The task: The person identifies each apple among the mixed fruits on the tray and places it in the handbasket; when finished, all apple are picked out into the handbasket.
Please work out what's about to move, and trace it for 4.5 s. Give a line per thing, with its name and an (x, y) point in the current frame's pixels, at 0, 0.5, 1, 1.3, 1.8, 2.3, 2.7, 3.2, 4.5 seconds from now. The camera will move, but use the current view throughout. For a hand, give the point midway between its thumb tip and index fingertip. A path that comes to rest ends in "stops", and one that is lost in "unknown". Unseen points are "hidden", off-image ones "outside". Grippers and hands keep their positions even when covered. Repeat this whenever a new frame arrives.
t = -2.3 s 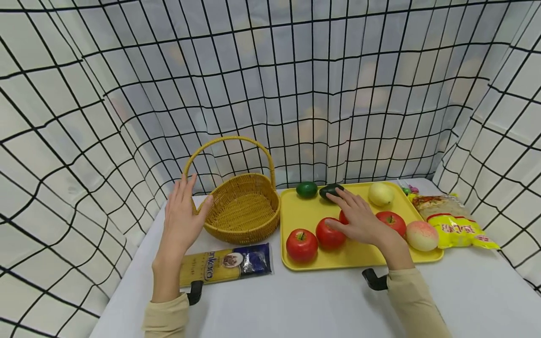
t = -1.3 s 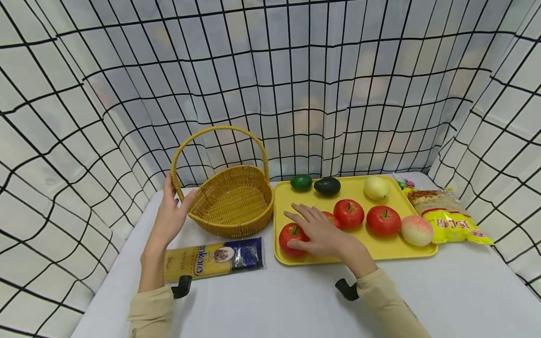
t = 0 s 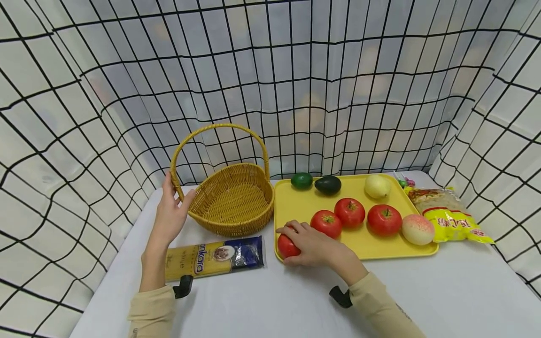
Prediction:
red apple: (291, 245) (291, 244) (292, 244) (286, 245) (236, 202) (224, 199) (218, 203) stops
right hand: (271, 246) (271, 246) (273, 246) (266, 245) (218, 203) (204, 196) (199, 199) (199, 204) (286, 209)

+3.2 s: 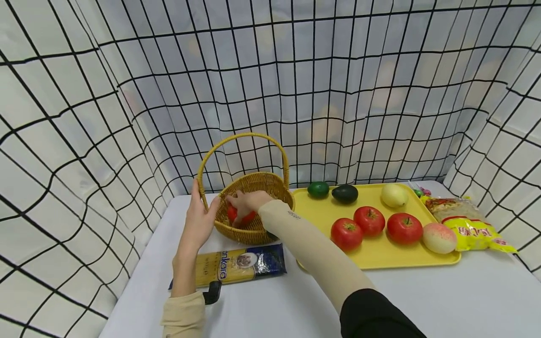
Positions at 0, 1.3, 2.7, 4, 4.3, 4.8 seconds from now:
red apple: (347, 234) (347, 234) (350, 243) (348, 235) (341, 227) (332, 223)
right hand: (220, 210) (307, 215) (323, 243) (323, 231) (316, 224) (309, 219)

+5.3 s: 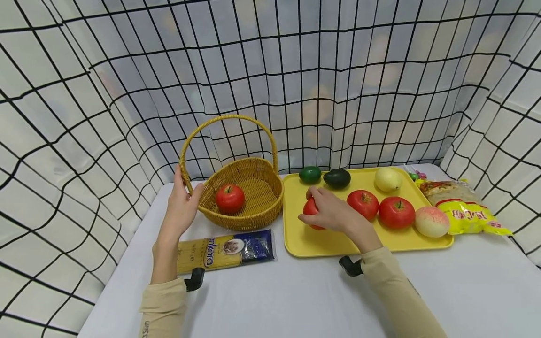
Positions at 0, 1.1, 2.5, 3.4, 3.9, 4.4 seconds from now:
red apple: (315, 213) (276, 194) (253, 186) (257, 182) stops
right hand: (293, 208) (253, 194) (232, 178) (266, 191) (311, 185) (327, 189)

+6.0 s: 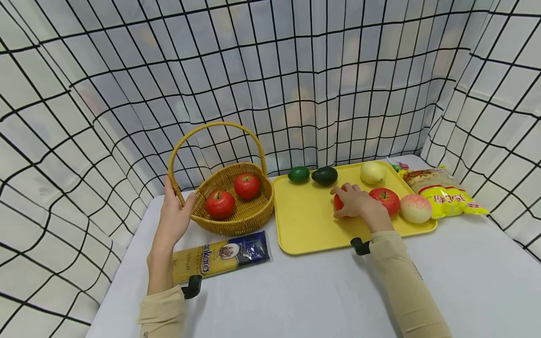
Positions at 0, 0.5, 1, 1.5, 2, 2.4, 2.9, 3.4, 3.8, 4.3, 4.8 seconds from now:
red apple: (344, 202) (344, 205) (342, 207) (342, 207) (328, 204) (295, 193) (229, 173) (216, 181) (215, 191) stops
right hand: (322, 204) (321, 206) (322, 207) (321, 208) (306, 205) (275, 193) (212, 176) (197, 178) (196, 188) (204, 189) (257, 193)

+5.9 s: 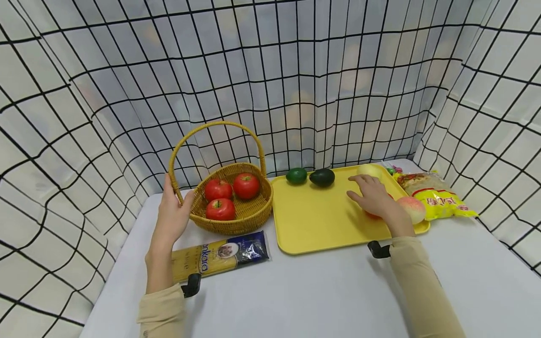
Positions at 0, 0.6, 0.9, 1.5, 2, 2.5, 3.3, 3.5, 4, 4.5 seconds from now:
red apple: (374, 210) (374, 210) (376, 206) (376, 206) (373, 211) (368, 215) (286, 191) (255, 181) (233, 162) (232, 170)
right hand: (337, 185) (350, 187) (350, 190) (350, 200) (347, 208) (341, 214) (265, 196) (236, 186) (213, 166) (215, 167)

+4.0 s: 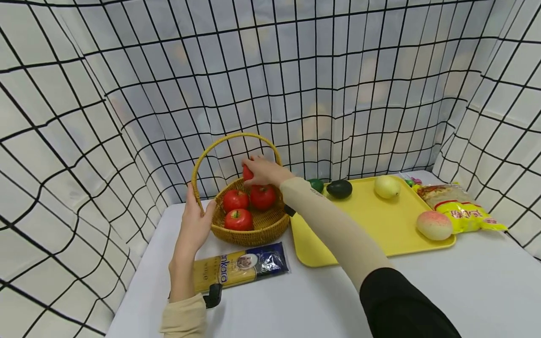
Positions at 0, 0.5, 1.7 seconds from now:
red apple: (252, 172) (250, 179) (260, 191)
right hand: (232, 175) (233, 177) (259, 199)

